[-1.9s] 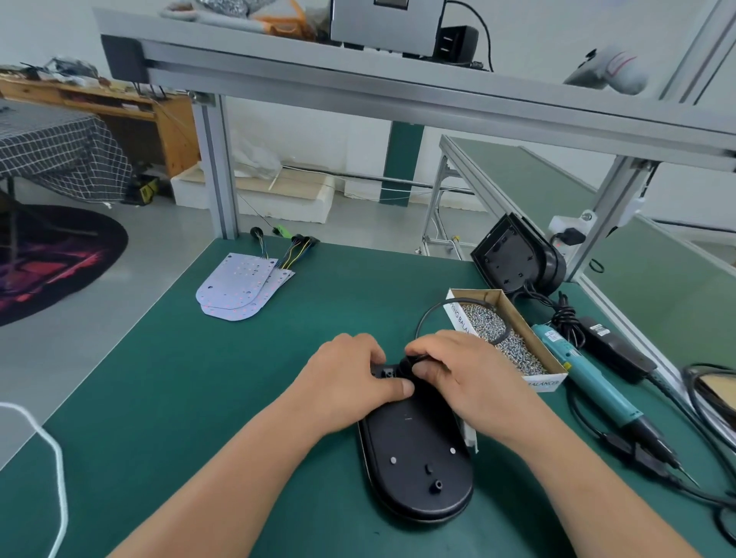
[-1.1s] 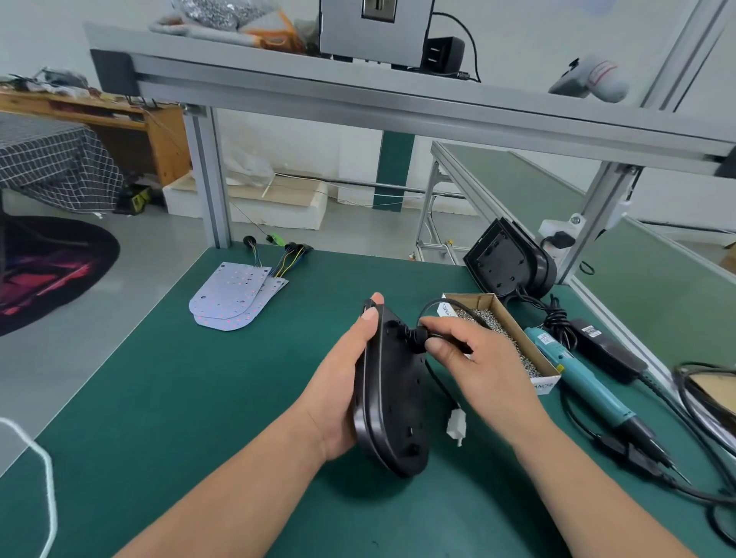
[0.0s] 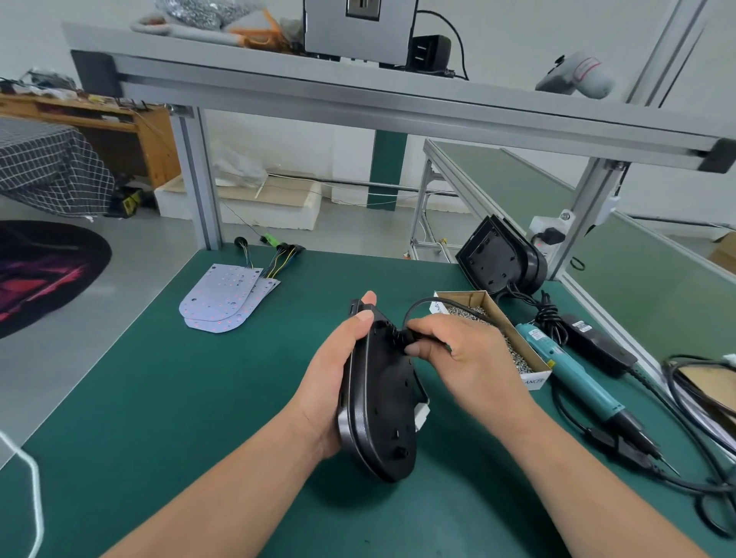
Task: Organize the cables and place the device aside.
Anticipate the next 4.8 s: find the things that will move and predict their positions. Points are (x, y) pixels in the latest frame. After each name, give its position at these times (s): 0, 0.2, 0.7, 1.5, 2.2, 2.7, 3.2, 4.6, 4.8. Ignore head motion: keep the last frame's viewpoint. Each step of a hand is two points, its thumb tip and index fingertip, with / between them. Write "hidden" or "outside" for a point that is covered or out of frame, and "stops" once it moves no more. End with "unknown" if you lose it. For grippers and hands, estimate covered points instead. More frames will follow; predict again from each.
black case with fitted circuit board and cable: (381, 395) (381, 395) (381, 395) (382, 395) (349, 371) (340, 356) (345, 359) (405, 316) (395, 316)
left hand: (372, 311)/(396, 317) (374, 312)/(396, 314) (380, 313)/(397, 308) (376, 317)/(386, 298) (320, 291)/(350, 293) (297, 293)/(350, 305) (303, 290)/(341, 301) (372, 330)/(380, 330) (374, 336)/(376, 333)
right hand: (412, 346)/(410, 334) (411, 346)/(411, 338) (409, 343)/(409, 332) (413, 340)/(409, 336) (462, 342)/(451, 311) (398, 372)/(383, 352) (382, 376)/(392, 367) (447, 319)/(417, 316) (450, 320)/(440, 339)

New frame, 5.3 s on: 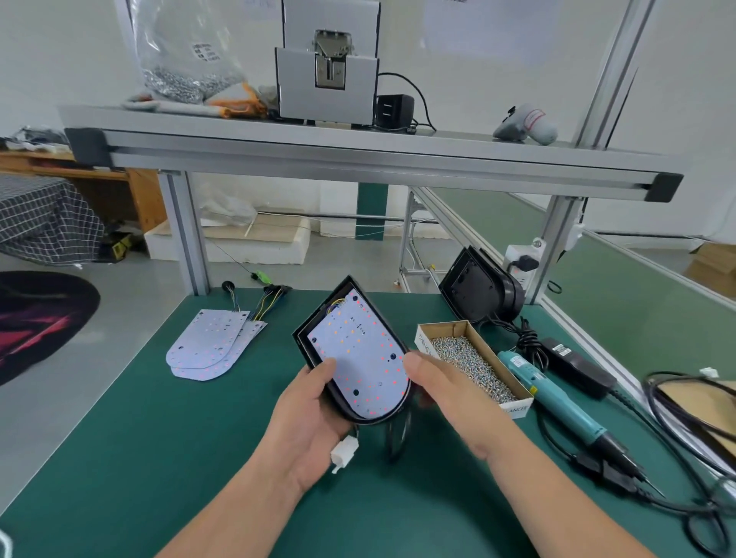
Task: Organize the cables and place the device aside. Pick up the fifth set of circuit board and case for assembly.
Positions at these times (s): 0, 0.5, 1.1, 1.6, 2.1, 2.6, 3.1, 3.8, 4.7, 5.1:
black case with fitted circuit board and cable: (357, 352) (369, 364) (473, 313) outside outside outside outside stops
left hand: (338, 365)/(352, 356) (352, 378)/(362, 353) (333, 348)/(358, 356) (355, 361)/(378, 372) (356, 363)/(383, 377) (355, 365)/(383, 378) (361, 366)/(387, 378) (363, 358)/(389, 375) stops
right hand: (404, 360)/(385, 349) (395, 401)/(373, 374) (496, 351)/(468, 339) outside outside outside (579, 340)/(570, 330) (514, 307)/(493, 314) (520, 303)/(499, 308) (515, 292)/(491, 296)

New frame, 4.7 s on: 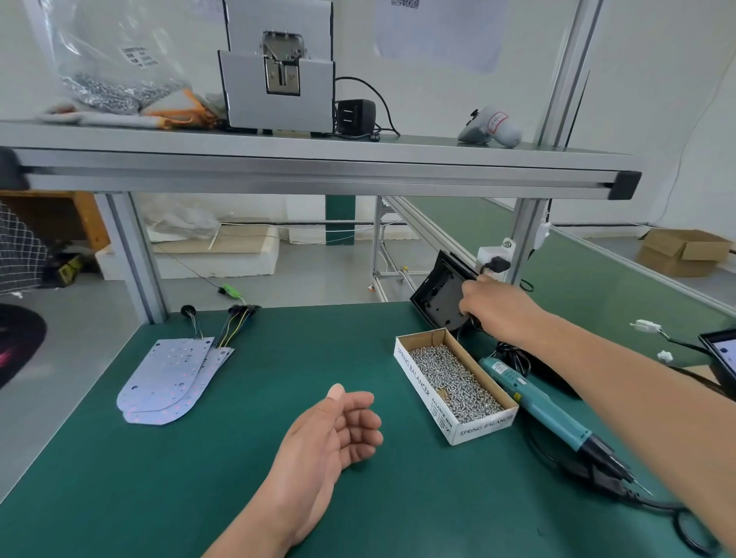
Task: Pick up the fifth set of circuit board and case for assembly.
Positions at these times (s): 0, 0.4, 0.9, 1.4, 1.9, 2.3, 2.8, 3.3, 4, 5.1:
empty black plastic case: (444, 293) (441, 285) (414, 336) (356, 443) (361, 455) stops
white LED circuit board with cable: (164, 374) (164, 374) (164, 374) (164, 374) (164, 374) (182, 370) (213, 370) (272, 385) (231, 369) (179, 353)
left hand: (335, 387)/(369, 400) (338, 383)/(370, 400) (335, 387)/(353, 386) (306, 414)/(311, 372) (226, 394)/(221, 367) (190, 403)/(198, 406) (190, 386)/(140, 374) (240, 377)/(248, 361) (219, 360)/(238, 360) (177, 363)/(192, 347)
right hand: (496, 307)/(476, 313) (491, 297)/(468, 302) (458, 361)/(439, 354) (388, 536)/(368, 527) (268, 344)/(280, 359) (192, 340)/(206, 333) (221, 342)/(218, 321) (315, 301)/(308, 300) (318, 329)/(309, 336) (306, 328)/(318, 368)

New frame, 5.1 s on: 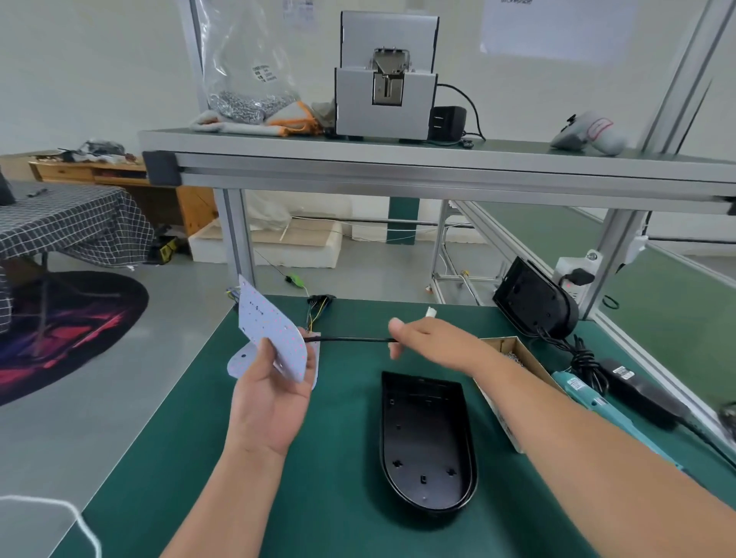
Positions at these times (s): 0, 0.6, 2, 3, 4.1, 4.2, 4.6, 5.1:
empty black plastic case: (427, 442) (427, 442) (444, 444) (442, 439) (481, 396) (472, 395) (468, 377) (442, 445)
white LED circuit board with cable: (273, 329) (354, 359) (379, 374) (384, 372) (371, 374) (376, 375) (426, 383) (462, 393)
left hand: (274, 337)/(286, 325) (348, 362)/(366, 366) (373, 369)/(388, 366) (374, 365)/(393, 362) (360, 366)/(370, 360) (364, 365)/(373, 360) (421, 376)/(419, 377) (387, 364)/(377, 360)
right hand: (386, 319)/(390, 358) (476, 315)/(468, 328) (436, 370)/(436, 373) (419, 385)/(426, 350) (503, 353)/(499, 317) (503, 358)/(490, 323) (436, 359)/(439, 344) (463, 365)/(453, 360)

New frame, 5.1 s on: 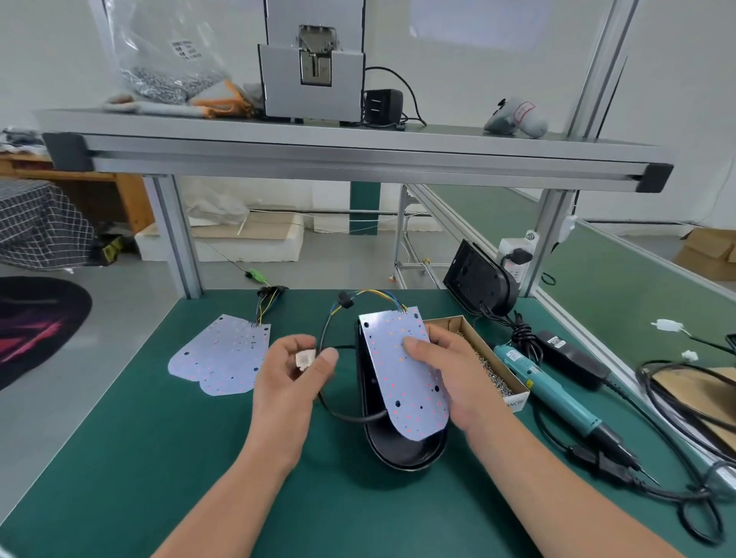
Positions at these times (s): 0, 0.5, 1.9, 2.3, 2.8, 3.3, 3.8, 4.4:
empty black plastic case: (389, 423) (386, 406) (376, 410) (369, 407) (350, 385) (345, 395) (349, 396) (356, 399)
white LED circuit board with cable: (404, 372) (410, 372) (410, 368) (405, 369) (413, 405) (408, 433) (403, 430) (408, 425)
left hand: (327, 348)/(320, 346) (358, 388)/(371, 369) (340, 378)/(318, 382) (338, 344)/(335, 387) (320, 344)/(330, 351) (310, 343)/(339, 348) (325, 341)/(340, 337) (324, 346)/(342, 340)
right hand: (403, 344)/(396, 340) (405, 344)/(387, 343) (410, 341)/(394, 336) (408, 342)/(394, 336) (396, 360)/(388, 339) (351, 335)/(354, 309) (345, 342)/(347, 318) (354, 331)/(358, 306)

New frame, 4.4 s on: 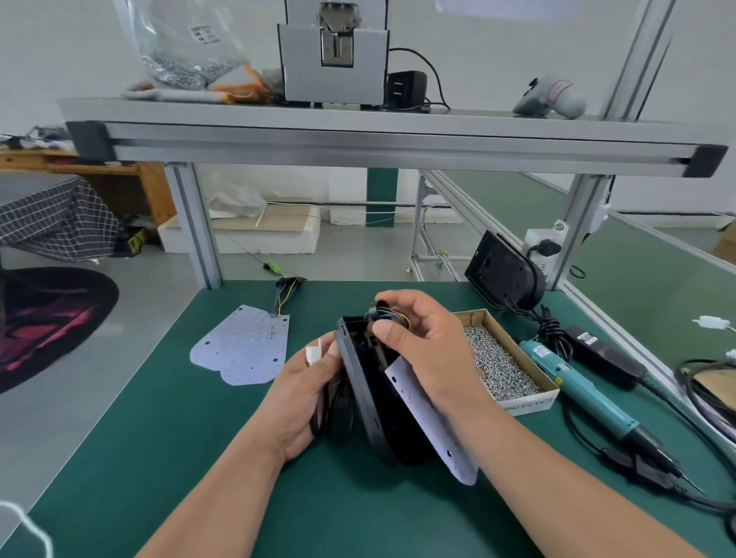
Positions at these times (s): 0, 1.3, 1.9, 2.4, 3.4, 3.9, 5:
empty black plastic case: (377, 394) (379, 388) (395, 382) (378, 384) (372, 385) (370, 383) (375, 363)
white LED circuit board with cable: (431, 421) (435, 439) (458, 447) (440, 453) (429, 436) (430, 428) (425, 425)
left hand: (344, 339)/(362, 333) (351, 355)/(355, 336) (350, 348)/(354, 341) (351, 344)/(356, 336) (345, 331)/(351, 323) (354, 342)/(363, 333) (344, 340)/(350, 339)
right hand: (375, 323)/(379, 297) (363, 349)/(359, 340) (374, 335)/(369, 333) (362, 342)/(368, 343) (369, 333)/(359, 328) (386, 323)/(380, 309) (404, 336)/(392, 317)

